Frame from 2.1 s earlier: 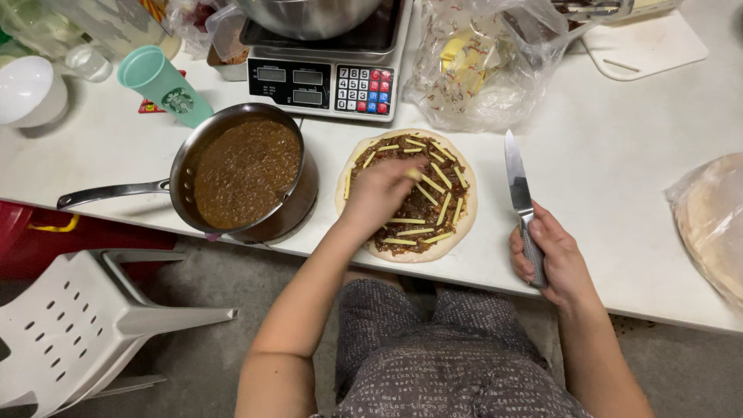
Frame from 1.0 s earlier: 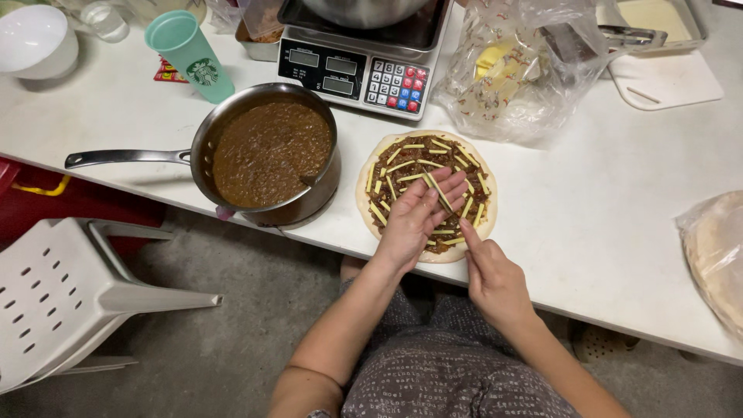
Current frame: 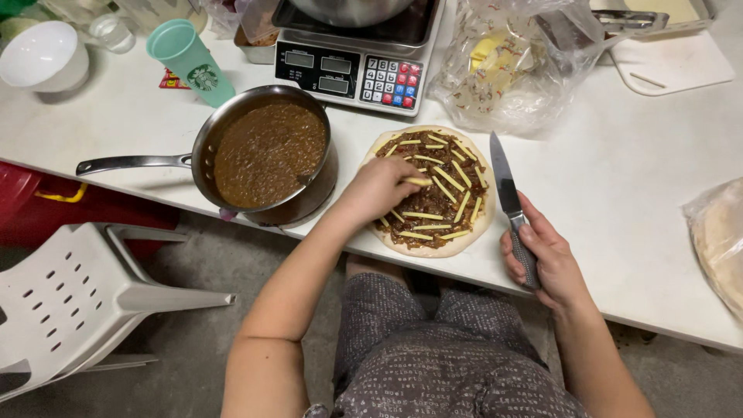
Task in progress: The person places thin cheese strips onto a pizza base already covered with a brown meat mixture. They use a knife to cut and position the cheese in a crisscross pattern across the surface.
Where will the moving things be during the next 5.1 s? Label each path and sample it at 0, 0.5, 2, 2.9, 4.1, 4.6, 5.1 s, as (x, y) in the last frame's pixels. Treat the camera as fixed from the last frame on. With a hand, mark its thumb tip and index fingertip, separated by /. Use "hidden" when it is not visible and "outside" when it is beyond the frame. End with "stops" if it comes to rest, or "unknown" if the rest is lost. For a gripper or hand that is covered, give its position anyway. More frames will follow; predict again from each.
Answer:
steel kitchen knife: (512, 210) (513, 214) (456, 198) (497, 210) (481, 223) (499, 218) (484, 223)
narrow yellow cheese slice: (418, 181) (421, 190) (437, 167) hidden (404, 179) (381, 193) hidden
left hand: (415, 190)/(419, 181) (416, 191)/(426, 184) (431, 165)/(439, 150) (430, 209)/(429, 206) (404, 178)/(407, 168) (368, 173)/(383, 166) (420, 189)/(417, 171)
right hand: (521, 227)/(515, 193) (522, 232)/(517, 199) (460, 232)/(458, 199) (498, 237)/(502, 202) (496, 242)/(482, 208) (510, 233)/(500, 201) (499, 241)/(488, 209)

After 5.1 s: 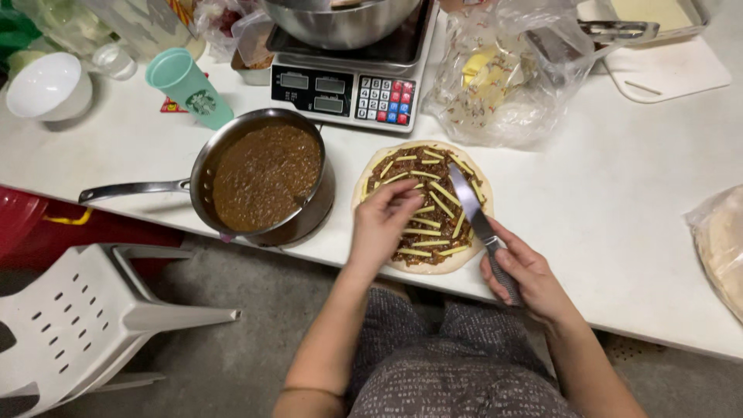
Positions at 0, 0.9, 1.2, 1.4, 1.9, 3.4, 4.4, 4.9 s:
steel kitchen knife: (484, 232) (531, 228) (540, 228) (543, 229) (543, 230) (456, 215) (512, 215) (526, 233)
yellow cheese block: hidden hidden hidden hidden hidden (417, 186) (435, 138) (546, 92)
thin yellow cheese slice: hidden hidden hidden hidden hidden hidden (502, 179) (531, 194)
left hand: (418, 201)/(415, 183) (434, 142)/(434, 133) (468, 124)/(457, 90) (507, 135)/(511, 106) (473, 73)/(487, 64) (422, 186)/(418, 169) (444, 141)/(442, 124) (532, 101)/(549, 77)
right hand: (499, 250)/(488, 219) (537, 250)/(536, 215) (545, 249)/(547, 213) (547, 251)/(548, 214) (546, 252)/(550, 216) (461, 252)/(454, 216) (511, 249)/(517, 214) (518, 261)/(535, 228)

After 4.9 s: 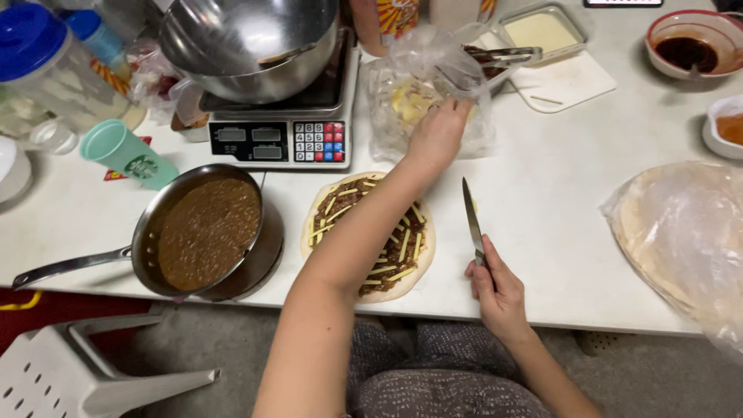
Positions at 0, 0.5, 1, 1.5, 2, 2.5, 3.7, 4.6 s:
steel kitchen knife: (478, 243) (464, 243) (411, 275) (417, 275) (423, 275) (477, 221) (455, 139) (424, 189)
yellow cheese block: (468, 113) (439, 130) stops
thin yellow cheese slice: (475, 206) (445, 220) (413, 235) (381, 251) (383, 250) (349, 241) (329, 257) (348, 242)
left hand: (459, 122)/(469, 100) (440, 174)/(448, 158) (365, 238)/(374, 220) (371, 238)/(376, 224) (371, 235)/(378, 222) (350, 237)/(345, 227) (322, 258)/(323, 244) (345, 245)/(342, 230)
right hand: (476, 270)/(485, 237) (465, 271)/(465, 237) (433, 286)/(407, 259) (440, 283)/(415, 259) (448, 280)/(415, 261) (463, 260)/(473, 256) (453, 162)/(464, 158) (415, 203)/(421, 194)

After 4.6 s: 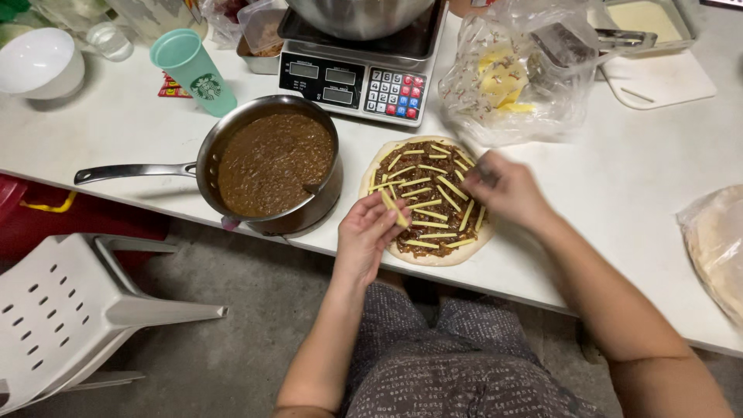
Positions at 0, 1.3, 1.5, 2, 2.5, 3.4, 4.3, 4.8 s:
steel kitchen knife: (479, 170) (443, 216) (451, 238) (479, 221) (510, 216) (480, 229) (463, 218) (483, 213)
thin yellow cheese slice: (394, 208) (412, 194) (413, 201) (387, 196) (386, 203) (421, 199) (439, 194) (407, 207)
left hand: (392, 211)/(389, 195) (406, 195)/(407, 178) (404, 198)/(410, 181) (384, 196)/(385, 185) (380, 206)/(382, 200) (417, 198)/(421, 178) (433, 195)/(434, 174) (406, 222)/(406, 203)
right hand: (467, 182)/(475, 174) (456, 245)/(442, 215) (464, 246)/(446, 220) (496, 230)/(476, 204) (523, 223)/(509, 196) (489, 255)/(482, 218) (475, 252)/(462, 218) (494, 244)/(490, 212)

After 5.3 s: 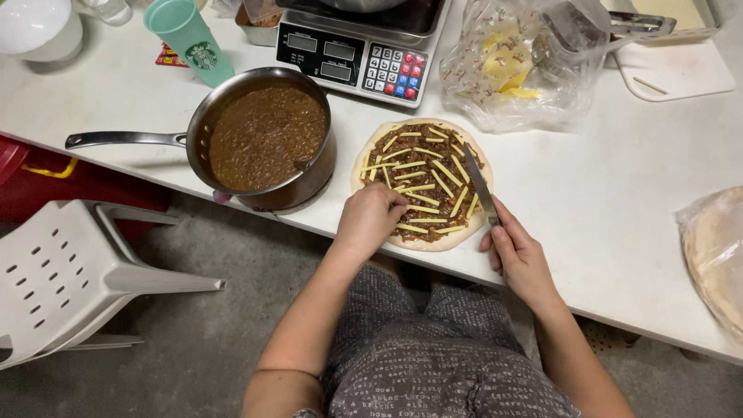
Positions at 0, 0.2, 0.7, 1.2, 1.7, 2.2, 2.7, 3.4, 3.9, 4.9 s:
steel kitchen knife: (489, 207) (487, 210) (466, 237) (466, 240) (508, 223) (540, 219) (529, 226) (523, 226) (528, 221) (470, 203)
yellow cheese block: (521, 93) (521, 93) (521, 93) (521, 93) (521, 93) (521, 93) hidden hidden (509, 85) (442, 170)
left hand: (402, 208)/(403, 203) (404, 196)/(406, 187) (425, 186)/(432, 175) (429, 192)/(434, 183) (424, 223)/(419, 213) (437, 186)/(439, 177) (522, 95)/(529, 95) (508, 114)/(510, 105) (505, 98)/(508, 74) (444, 173)/(441, 153)
right hand: (495, 230)/(492, 199) (494, 233)/(489, 201) (487, 249)/(458, 225) (489, 247)/(456, 223) (524, 235)/(500, 204) (555, 231)/(535, 200) (533, 242)/(534, 211) (529, 244)/(526, 213) (534, 236)/(527, 208) (477, 239)/(477, 203)

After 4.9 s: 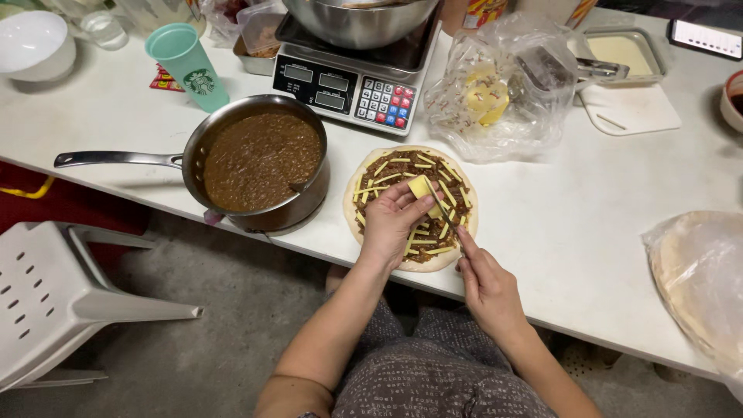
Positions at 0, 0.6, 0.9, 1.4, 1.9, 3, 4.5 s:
steel kitchen knife: (453, 226) (462, 220) (508, 222) (523, 243) (425, 267) (437, 238) (450, 249)
yellow cheese block: (426, 195) (437, 190) (471, 163) (490, 144) (510, 124) stops
rounded yellow cheese slice: hidden (450, 199) (500, 183) (537, 185) hidden (413, 210) (412, 204)
left hand: (428, 198)/(425, 179) (441, 197)/(439, 177) (476, 177)/(475, 160) (504, 148)/(511, 120) (395, 218)/(403, 200) (415, 210)/(418, 193) (417, 201)/(420, 192)
right hand: (460, 261)/(459, 226) (468, 253)/(467, 219) (506, 251)/(514, 219) (522, 262)/(528, 232) (445, 274)/(419, 251) (447, 272)/(442, 234) (464, 259)/(446, 233)

